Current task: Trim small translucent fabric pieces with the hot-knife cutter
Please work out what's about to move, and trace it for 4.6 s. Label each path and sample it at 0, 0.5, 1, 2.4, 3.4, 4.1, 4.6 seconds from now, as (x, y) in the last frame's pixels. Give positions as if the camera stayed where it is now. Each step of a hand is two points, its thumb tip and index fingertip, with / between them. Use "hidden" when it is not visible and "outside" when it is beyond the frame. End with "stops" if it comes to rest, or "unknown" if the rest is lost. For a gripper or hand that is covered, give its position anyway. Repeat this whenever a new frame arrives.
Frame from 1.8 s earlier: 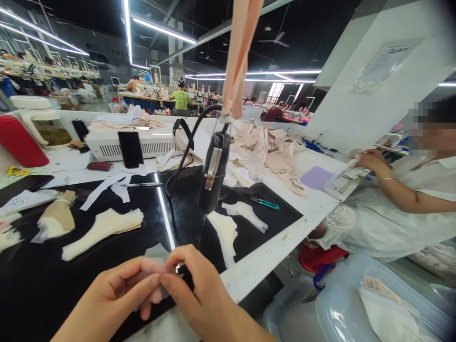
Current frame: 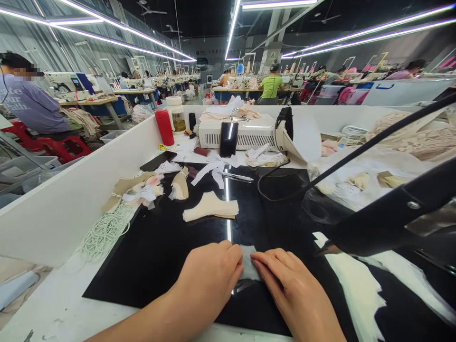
black hot-knife cutter: (399, 213) (399, 213) (399, 213) (399, 213) (400, 202) (368, 208) (365, 206)
translucent fabric piece: (248, 262) (248, 262) (248, 262) (257, 262) (272, 283) stops
left hand: (236, 263)/(234, 271) (237, 264)/(234, 271) (236, 263)/(234, 269) (263, 281)/(255, 264) (280, 310)/(262, 281) stops
right hand: (260, 262)/(252, 260) (261, 262)/(253, 260) (262, 261)/(254, 260) (280, 270)/(267, 257) (301, 207)/(333, 199) (299, 210)/(327, 195) (297, 209)/(321, 195)

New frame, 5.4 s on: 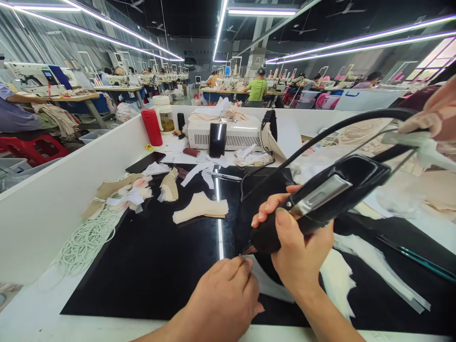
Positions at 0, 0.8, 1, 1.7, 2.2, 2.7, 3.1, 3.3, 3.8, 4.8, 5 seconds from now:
black hot-knife cutter: (321, 200) (442, 248) (455, 252) (450, 253) (446, 258) outside outside outside (376, 244) (301, 224) (301, 225)
translucent fabric piece: (262, 279) (260, 277) (261, 279) (278, 297) (278, 299) (265, 287) (264, 287) (263, 286) (249, 277) (239, 286) (238, 287)
left hand: (266, 308)/(252, 277) (263, 307)/(259, 279) (262, 300)/(255, 279) (277, 301)/(278, 291) (277, 302)/(277, 293) (277, 310)/(281, 299) (278, 310)/(282, 299) (272, 311)/(280, 295) (212, 291)/(219, 272) (219, 287)/(218, 286) (215, 293)/(218, 289)
right hand: (272, 207)/(290, 192) (359, 243)/(374, 221) (368, 246)/(386, 225) (379, 258)/(381, 232) (378, 267)/(377, 240) (377, 270)/(382, 242) (373, 277)/(382, 250) (379, 279)/(386, 246) (297, 258)/(321, 226) (240, 240)/(259, 215) (239, 241)/(257, 215)

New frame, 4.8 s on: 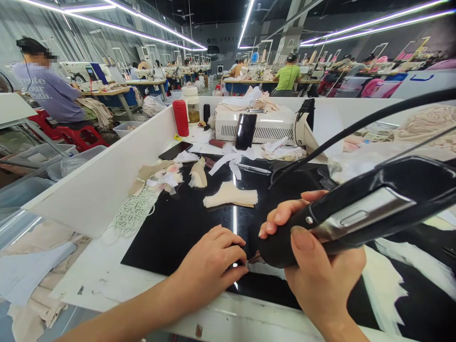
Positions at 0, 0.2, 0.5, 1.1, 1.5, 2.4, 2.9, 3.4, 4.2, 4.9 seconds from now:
black hot-knife cutter: (360, 213) (360, 214) (359, 213) (346, 210) (353, 225) (420, 219) (388, 211) (377, 223) (385, 226) (431, 214)
translucent fabric piece: (266, 270) (266, 271) (265, 270) (261, 270) (255, 270) (274, 268) (272, 268) (271, 272) (272, 265) (265, 255)
left hand: (247, 268)/(245, 267) (243, 272)/(246, 269) (238, 278)/(245, 273) (238, 277)/(245, 272) (237, 273)/(241, 268) (256, 281)/(275, 253) (258, 297)/(274, 253) (257, 300)/(274, 253) (256, 289)/(266, 264) (264, 262)/(270, 241)
right hand: (290, 219)/(307, 200) (288, 220)/(304, 200) (288, 221)/(305, 200) (283, 219)/(297, 201) (286, 229)/(299, 207) (344, 218)/(357, 198) (318, 214)/(334, 195) (319, 227)/(332, 204) (330, 227)/(341, 204) (344, 213)/(364, 196)

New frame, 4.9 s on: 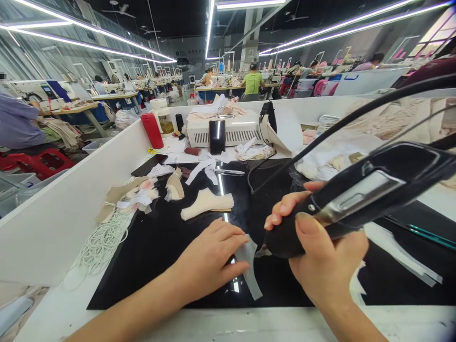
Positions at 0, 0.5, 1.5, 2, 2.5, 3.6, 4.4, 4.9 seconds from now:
black hot-knife cutter: (353, 199) (343, 201) (363, 240) (376, 226) (361, 210) (351, 218) (354, 213) (352, 218)
translucent fabric piece: (247, 259) (246, 265) (248, 265) (254, 249) (256, 259) (255, 258) (256, 253) (256, 253)
left hand: (248, 267)/(250, 243) (262, 307)/(257, 250) (261, 306)/(260, 252) (243, 260)/(250, 255) (247, 272)/(254, 268) (248, 275)/(257, 269) (244, 283)/(256, 270) (244, 286)/(259, 270)
right hand: (293, 209)/(309, 189) (287, 210)/(302, 192) (309, 252)/(314, 217) (320, 227)/(332, 204) (299, 217)/(315, 196) (292, 228)/(306, 203) (298, 224)/(309, 200) (294, 229)/(306, 204)

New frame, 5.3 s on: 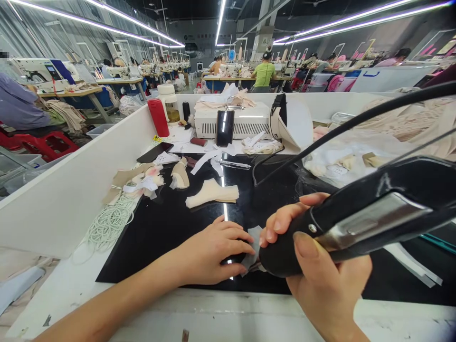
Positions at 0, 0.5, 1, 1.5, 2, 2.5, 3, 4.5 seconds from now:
black hot-knife cutter: (360, 217) (416, 211) (412, 209) (436, 213) (398, 189) (402, 156) stops
translucent fabric piece: (254, 241) (257, 250) (259, 249) (261, 249) (254, 249) (244, 241) (224, 200) hidden
left hand: (245, 273)/(256, 262) (252, 276)/(258, 261) (254, 284)/(266, 264) (252, 280)/(266, 261) (239, 249)/(249, 241) (238, 237)/(242, 238) (217, 200)/(215, 191) (216, 211)/(222, 204)
right hand: (292, 229)/(304, 205) (337, 208)/(356, 192) (330, 210)/(350, 194) (349, 209)/(372, 197) (358, 207)/(399, 185) (256, 234)/(249, 217) (233, 200)/(231, 204) (341, 258)/(334, 247)

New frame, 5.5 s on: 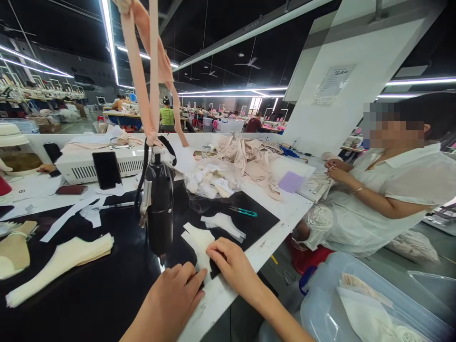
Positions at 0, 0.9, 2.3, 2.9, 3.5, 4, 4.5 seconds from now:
translucent fabric piece: (203, 246) (206, 219) (153, 311) (120, 322) (109, 330) outside (128, 314)
left hand: (195, 289)/(204, 272) (207, 293)/(208, 276) (159, 286)/(156, 294) (122, 294)/(115, 304) (115, 307)/(110, 310) outside (124, 311)/(130, 304)
right hand: (209, 248)/(208, 260) (217, 193)/(216, 194) (174, 293)/(175, 293) (155, 306)/(157, 317) (144, 318)/(144, 335) unknown

